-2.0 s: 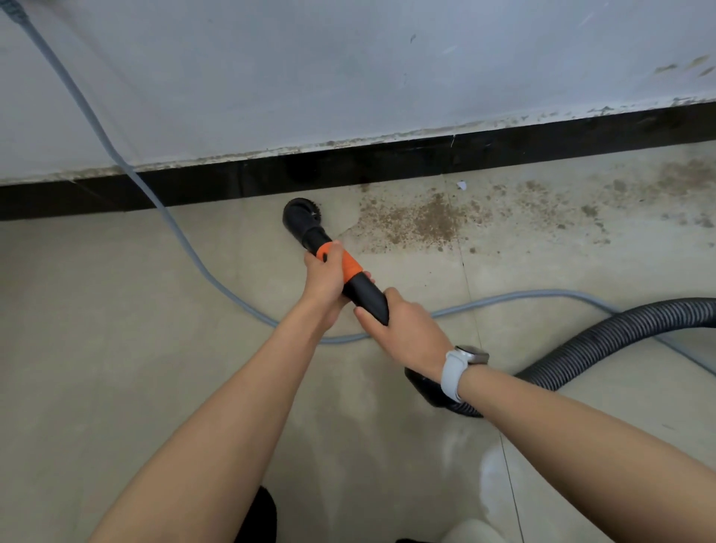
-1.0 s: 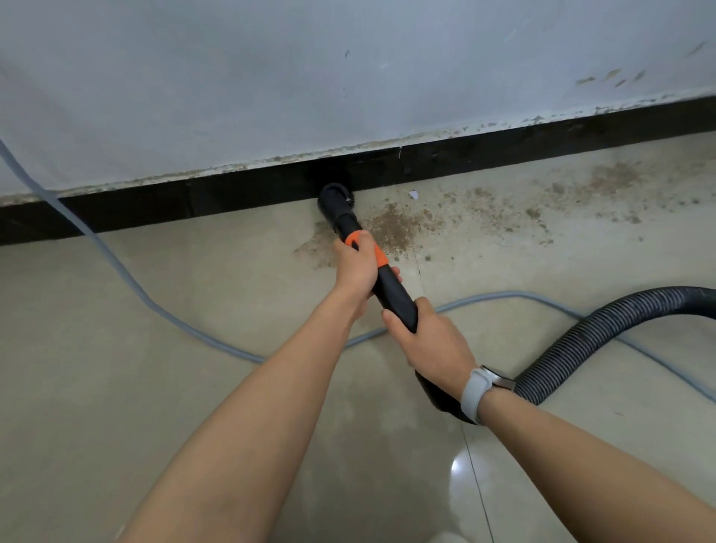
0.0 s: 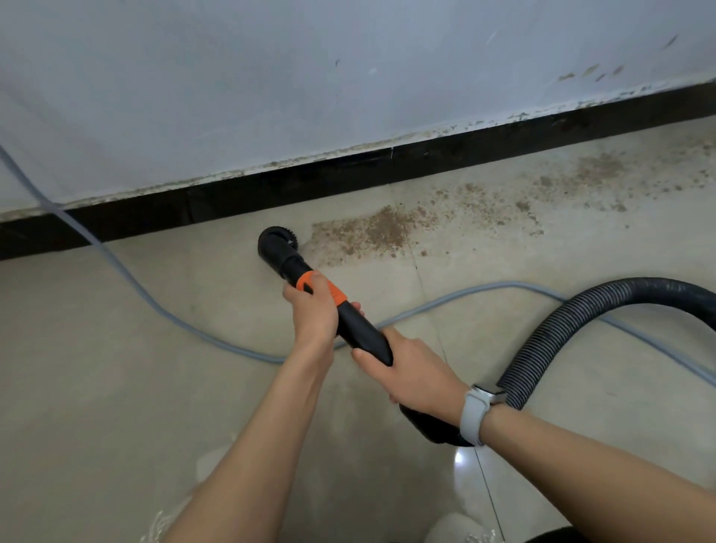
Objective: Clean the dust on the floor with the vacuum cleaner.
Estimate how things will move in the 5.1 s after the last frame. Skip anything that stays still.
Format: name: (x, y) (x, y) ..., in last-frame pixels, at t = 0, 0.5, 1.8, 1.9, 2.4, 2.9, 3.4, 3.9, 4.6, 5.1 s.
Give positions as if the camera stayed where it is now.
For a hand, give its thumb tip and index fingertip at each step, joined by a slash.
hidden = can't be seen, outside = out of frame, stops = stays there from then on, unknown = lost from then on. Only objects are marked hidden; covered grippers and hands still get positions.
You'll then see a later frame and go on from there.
black and orange vacuum wand with brush nozzle and hose: (326, 293) (350, 284) (414, 317) (412, 317) (432, 317) (344, 313) (406, 292) (392, 279) (387, 268) (418, 256)
left hand: (318, 277)/(303, 278) (344, 268)/(332, 273) (412, 302)/(398, 298) (412, 301)/(397, 295) (434, 303)/(417, 296) (342, 295)/(335, 294) (406, 277)/(394, 277) (393, 263)/(383, 260) (390, 252)/(380, 255) (419, 242)/(408, 244)
right hand: (352, 350)/(376, 354) (363, 341)/(384, 352) (417, 386)/(437, 401) (414, 387)/(433, 400) (424, 380)/(446, 384) (355, 376)/(372, 369) (400, 352)/(416, 354) (392, 343)/(408, 343) (384, 325)/(399, 327) (408, 314)/(420, 316)

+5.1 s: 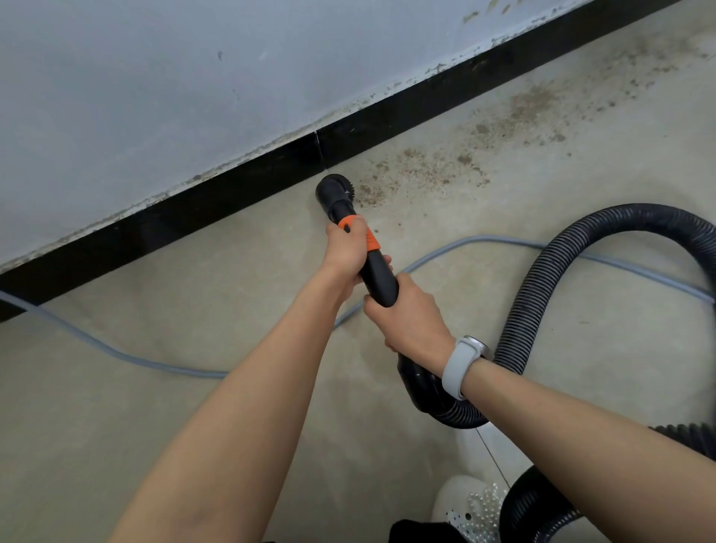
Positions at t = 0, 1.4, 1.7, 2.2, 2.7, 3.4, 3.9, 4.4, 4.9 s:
black and orange vacuum wand with brush nozzle and hose: (362, 236) (364, 305) (411, 288) (364, 326) (360, 336) (400, 359) (431, 314) (374, 260) (379, 207)
left hand: (360, 221)/(353, 226) (364, 284)/(355, 277) (412, 270)/(397, 269) (354, 303)/(338, 303) (349, 311)/(339, 314) (326, 358)/(309, 325) (327, 352)/(310, 326) (324, 340)/(316, 312) (330, 345)/(314, 310)
right hand: (363, 297)/(378, 295) (371, 368)/(390, 359) (421, 347)/(440, 346) (390, 385)/(404, 376) (370, 367)/(386, 351) (406, 388)/(426, 371) (429, 343)/(452, 337) (373, 283)/(395, 279) (375, 229)/(398, 226)

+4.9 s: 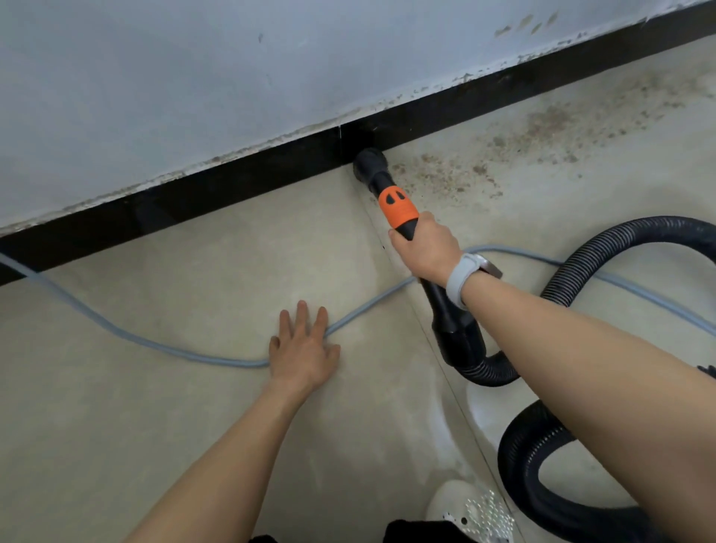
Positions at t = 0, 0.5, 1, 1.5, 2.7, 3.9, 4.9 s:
black and orange vacuum wand with brush nozzle and hose: (398, 208) (403, 221) (429, 266) (435, 291) (481, 245) (446, 200) (417, 230)
left hand: (335, 341)/(320, 304) (337, 320)/(325, 293) (334, 322)/(326, 293) (332, 323)/(324, 292) (379, 282)/(346, 256) (365, 282)/(348, 257) (362, 282)/(347, 257)
right hand: (393, 229)/(414, 229) (397, 243)/(416, 246) (422, 289)/(443, 292) (430, 316)/(453, 317) (467, 263)/(480, 276) (433, 220)/(449, 231) (413, 254)/(434, 256)

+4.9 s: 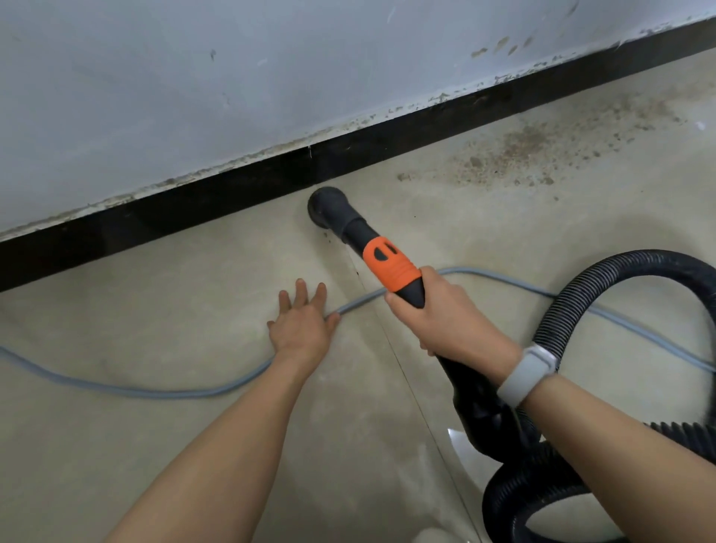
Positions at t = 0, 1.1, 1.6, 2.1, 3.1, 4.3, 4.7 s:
black and orange vacuum wand with brush nozzle and hose: (390, 264) (429, 325) (435, 266) (443, 210) (494, 218) hidden hidden
right hand: (385, 291)/(408, 291) (420, 354)/(445, 355) (422, 288)/(440, 294) (430, 230)/(454, 234) (476, 236)/(483, 248) unknown

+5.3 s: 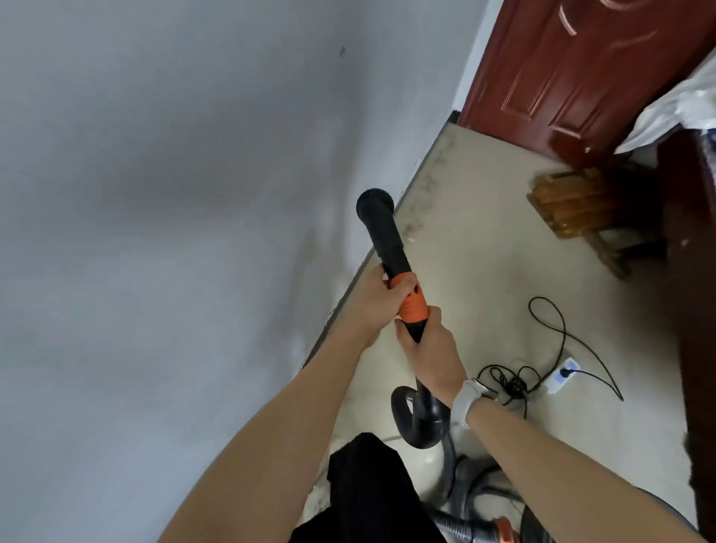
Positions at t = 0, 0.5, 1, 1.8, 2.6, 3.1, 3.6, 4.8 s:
black and orange vacuum wand with brush nozzle and hose: (411, 300) (460, 193) (463, 165) (437, 194) (416, 289) (396, 367) (382, 383) (373, 378)
left hand: (413, 278)/(409, 276) (461, 174)/(449, 175) (466, 144)/(454, 150) (433, 183)/(418, 188) (408, 290)/(402, 298) (387, 374)/(384, 378) (375, 385)/(374, 389) (366, 380)/(363, 382)
right hand: (395, 321)/(413, 319) (451, 210)/(460, 208) (455, 180)/(461, 178) (440, 206)/(439, 200) (429, 288)/(420, 283) (416, 349)/(411, 340) (400, 369)/(397, 361) (393, 366)/(389, 358)

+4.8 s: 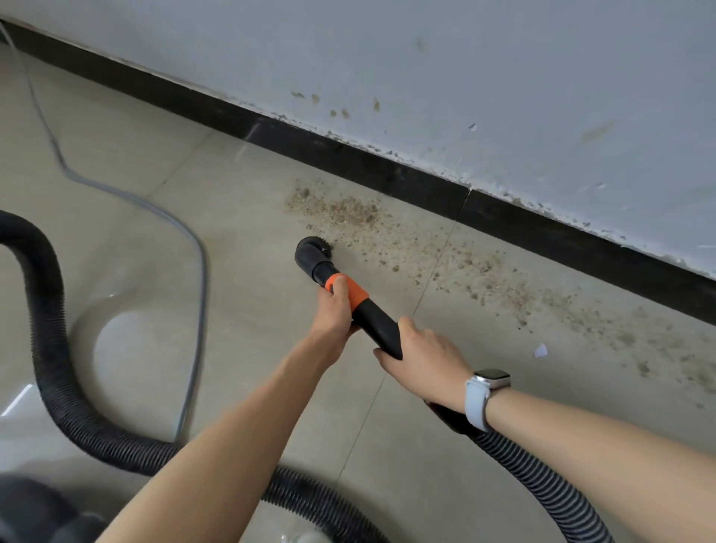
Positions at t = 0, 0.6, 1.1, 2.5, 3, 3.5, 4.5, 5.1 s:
black and orange vacuum wand with brush nozzle and hose: (348, 293) (292, 225) (278, 221) (184, 323) (296, 258) (268, 332) (341, 383) (406, 355)
left hand: (344, 281)/(345, 284) (300, 343)/(261, 302) (302, 345)/(261, 299) (229, 404)/(223, 390) (203, 400)/(185, 376) (231, 393)/(211, 368) (320, 390)/(316, 367) (306, 433)/(288, 386)
right hand: (375, 346)/(400, 338) (312, 264)/(338, 259) (298, 257)/(318, 254) (231, 333)/(250, 319) (329, 287)/(339, 282) (315, 359)/(301, 317) (377, 390)/(388, 372) (398, 359)/(397, 337)

